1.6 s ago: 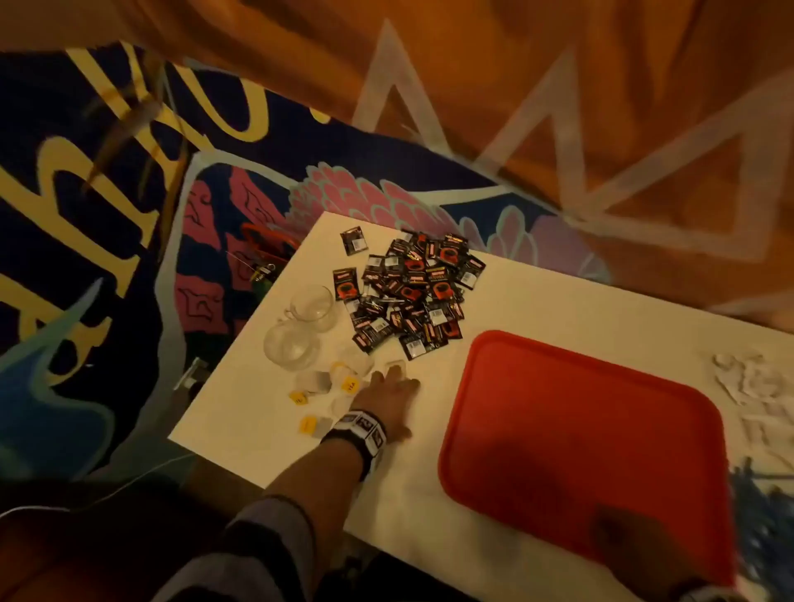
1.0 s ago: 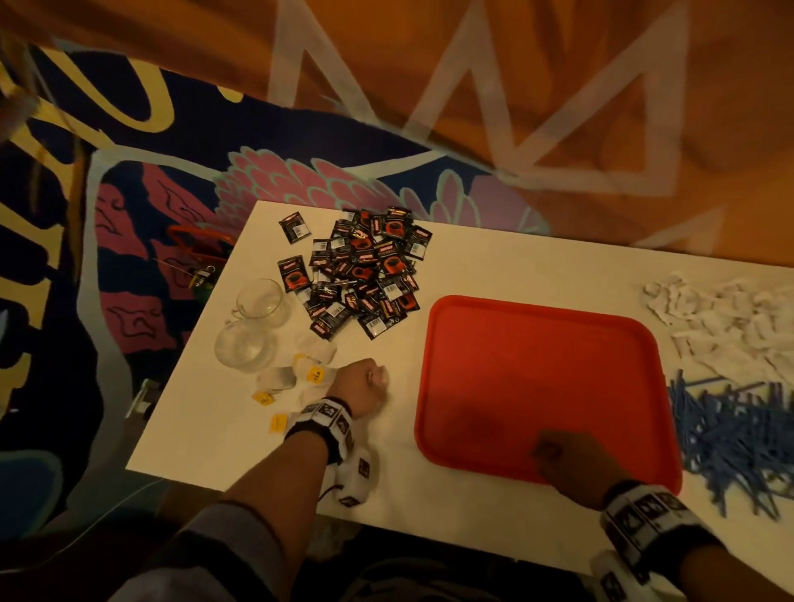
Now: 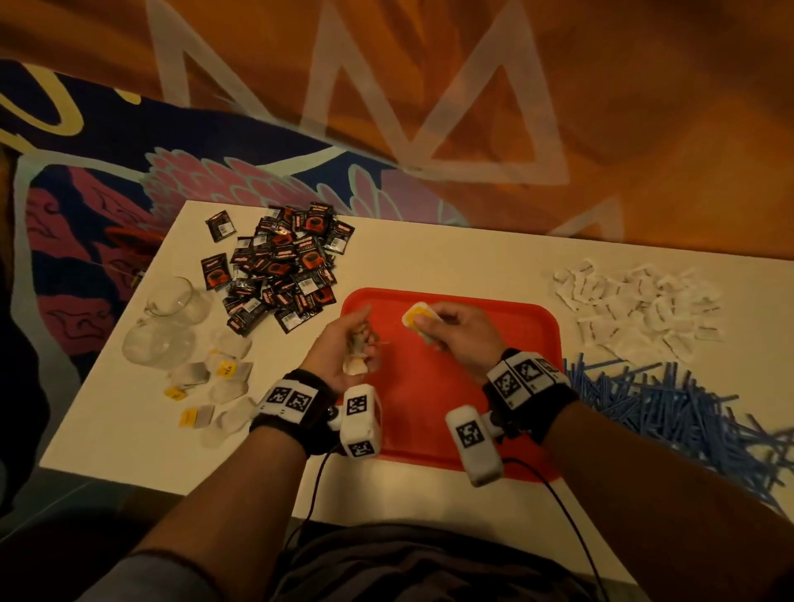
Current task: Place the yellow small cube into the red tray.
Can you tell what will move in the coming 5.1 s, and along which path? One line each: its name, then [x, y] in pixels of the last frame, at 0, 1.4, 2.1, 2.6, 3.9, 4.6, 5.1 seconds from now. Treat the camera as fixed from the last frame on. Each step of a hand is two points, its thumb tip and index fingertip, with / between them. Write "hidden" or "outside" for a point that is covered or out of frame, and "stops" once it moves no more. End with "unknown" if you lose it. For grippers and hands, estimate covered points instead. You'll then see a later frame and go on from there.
white tea bag with yellow tag: [421, 319] [366, 299] stops
white tea bag with yellow tag: [361, 343] hidden [317, 323] [352, 328] [322, 299] [354, 300] [336, 243]
left hand: [373, 308]/[366, 331] [284, 327]/[283, 334] [311, 288]/[329, 311] [348, 278]/[369, 313] [340, 319]/[348, 320] [362, 297]/[365, 300] [327, 235]/[340, 234]
right hand: [413, 318]/[412, 318] [374, 298]/[376, 302] [333, 318]/[330, 302] [371, 327]/[353, 308] [347, 201]/[346, 202] [423, 186]/[416, 181] [376, 303]/[375, 296]

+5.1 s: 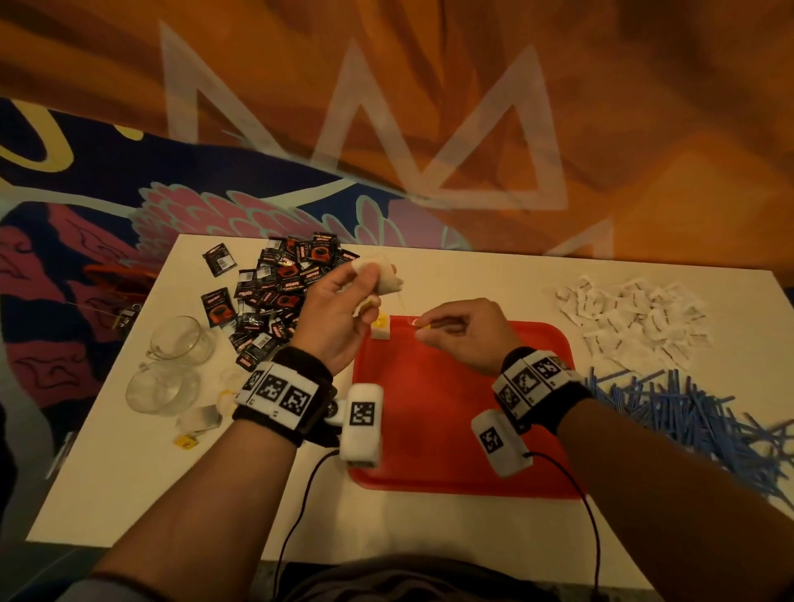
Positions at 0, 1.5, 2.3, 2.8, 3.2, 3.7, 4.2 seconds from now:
white tea bag with yellow tag: [378, 277] [392, 306] [377, 330] [401, 324] [399, 327] [397, 326] [395, 321]
left hand: [372, 270]/[385, 268] [390, 315]/[396, 296] [369, 319]/[363, 324] [327, 345]/[329, 348] [314, 358]/[316, 361] [319, 357]/[322, 361] [346, 321]/[365, 338]
right hand: [417, 334]/[416, 327] [401, 309]/[404, 309] [381, 334]/[384, 330] [405, 325]/[410, 323] [401, 326]/[407, 326] [404, 325]/[414, 323] [378, 351]/[372, 339]

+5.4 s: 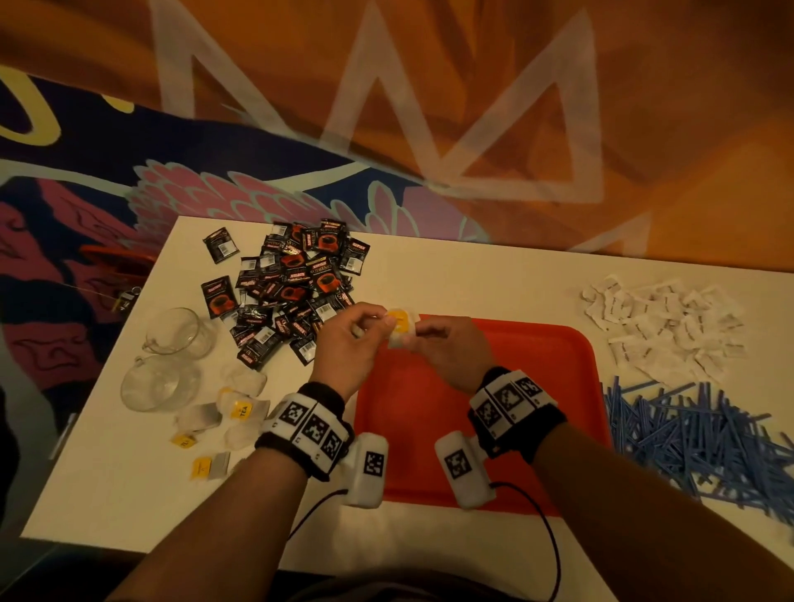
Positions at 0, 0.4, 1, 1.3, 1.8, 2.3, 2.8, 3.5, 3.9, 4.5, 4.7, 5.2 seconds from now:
white tea bag with yellow tag: [401, 328] [391, 340] stops
white tea bag with yellow tag: hidden hidden hidden hidden hidden [355, 370] [404, 333] [402, 329] [409, 339] stops
left hand: [390, 317]/[389, 317] [353, 352]/[361, 352] [315, 374]/[322, 373] [322, 375]/[328, 374] [320, 372]/[331, 376] [352, 360]/[364, 337] [387, 318]/[402, 322] [391, 322]/[394, 316] [380, 344]/[385, 344] [374, 365]/[387, 347] [376, 363]/[390, 345] [383, 363]/[394, 343]
right hand: [399, 337]/[401, 337] [384, 354]/[392, 355] [379, 344]/[394, 341] [388, 346]/[395, 337] [400, 346]/[405, 349] [380, 364]/[380, 358] [398, 339]/[404, 332] [403, 344]/[404, 340] [417, 352]/[416, 353] [418, 355]/[414, 362] [417, 344]/[424, 345] [419, 347]/[419, 345]

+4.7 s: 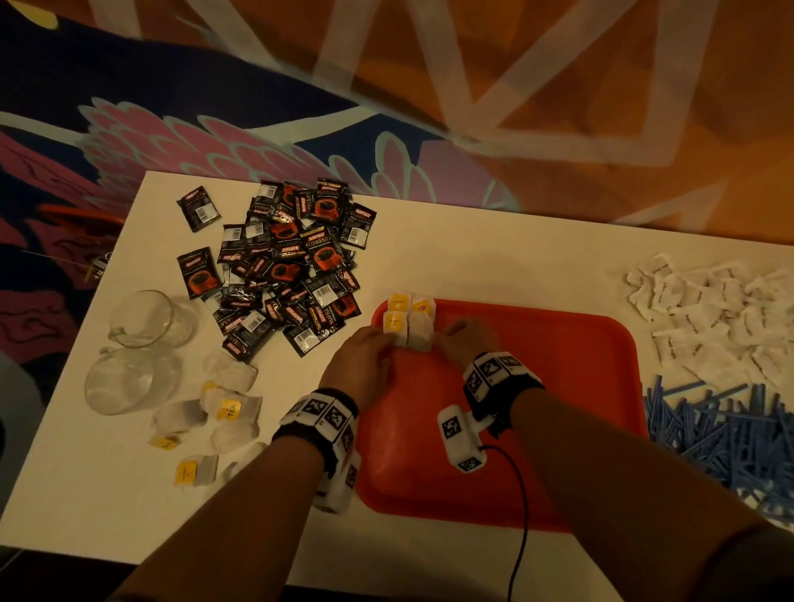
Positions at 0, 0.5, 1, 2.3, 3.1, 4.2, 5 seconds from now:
white tea bag with yellow tag: hidden hidden hidden hidden [307, 388] [404, 336] [392, 360]
left hand: [383, 358]/[399, 336] [392, 358]/[404, 334] [396, 361]/[409, 339] [257, 446]/[265, 422] [286, 377]/[286, 337] [391, 320]/[393, 320] [384, 342]/[386, 345]
right hand: [431, 334]/[439, 335] [433, 338]/[433, 336] [433, 347]/[436, 326] [337, 430]/[334, 426] [313, 385]/[315, 360] [401, 345]/[404, 337] [391, 373]/[394, 369]

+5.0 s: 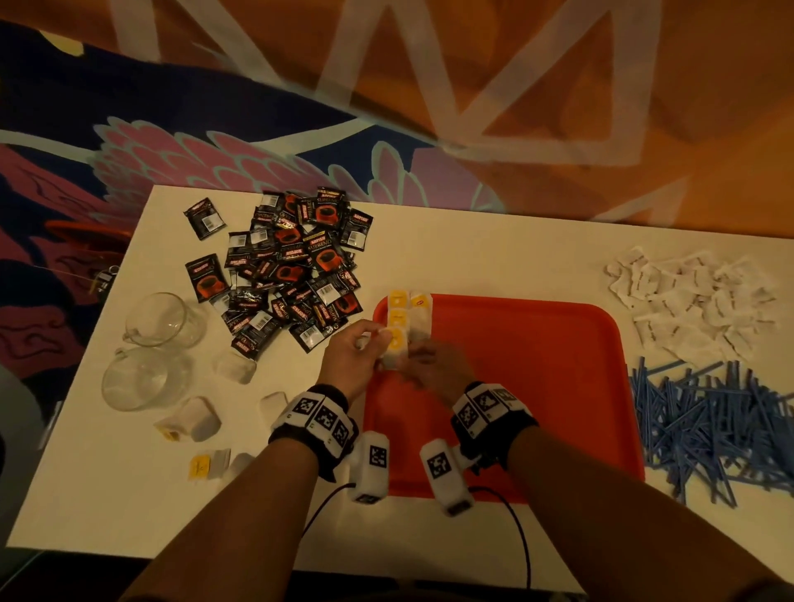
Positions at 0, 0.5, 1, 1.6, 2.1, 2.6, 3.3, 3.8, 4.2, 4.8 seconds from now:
white tea bag with yellow tag: hidden hidden hidden [373, 354] [408, 328] [436, 313] [419, 324] [423, 330] [420, 336] [420, 344]
left hand: [387, 331]/[389, 333] [351, 348]/[357, 347] [343, 347]/[348, 357] [351, 301]/[390, 335] [401, 315]/[403, 323] [396, 323]/[402, 326] [416, 313]/[418, 320] [412, 310]/[413, 318] [401, 322]/[402, 328] [387, 361]/[394, 351]
right hand: [394, 359]/[398, 356] [399, 351]/[402, 350] [403, 352]/[409, 357] [385, 357]/[377, 338] [426, 328]/[425, 317] [425, 317]/[435, 314] [420, 333]/[422, 298] [423, 327]/[422, 327] [426, 337]/[429, 337] [423, 348]/[427, 353]

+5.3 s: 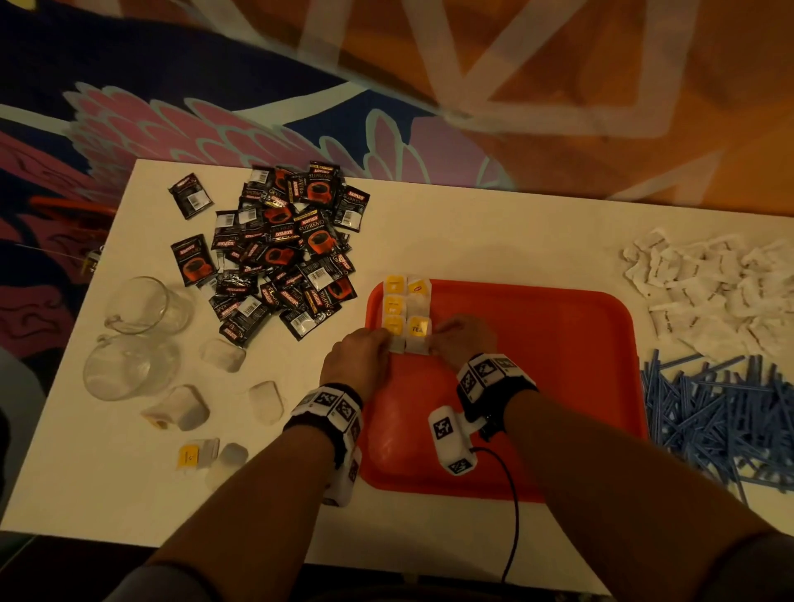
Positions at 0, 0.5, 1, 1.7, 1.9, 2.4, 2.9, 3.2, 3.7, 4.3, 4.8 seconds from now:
white tea bag with yellow tag: hidden [365, 360] [371, 375] [403, 329] [413, 326] [391, 356] [392, 363] [389, 360] [393, 368] stops
white tea bag with yellow tag: hidden hidden hidden hidden hidden hidden hidden hidden [321, 379] [381, 363] [426, 329]
left hand: [386, 343]/[390, 341] [356, 299]/[389, 335] [387, 302]/[399, 332] [394, 298]/[397, 301] [393, 301]/[397, 301] [374, 319]/[376, 324] [324, 359]/[328, 362] [315, 361]/[320, 364] [298, 334]/[336, 360] [386, 313]/[401, 332] [393, 349]/[396, 325]
right hand: [427, 339]/[432, 332] [409, 339]/[405, 332] [378, 362]/[380, 355] [409, 324]/[408, 316] [407, 324]/[412, 303] [396, 350]/[400, 346] [410, 362]/[400, 358] [410, 355]/[405, 353] [407, 365]/[408, 361] [404, 350]/[397, 346] [436, 326]/[434, 318]

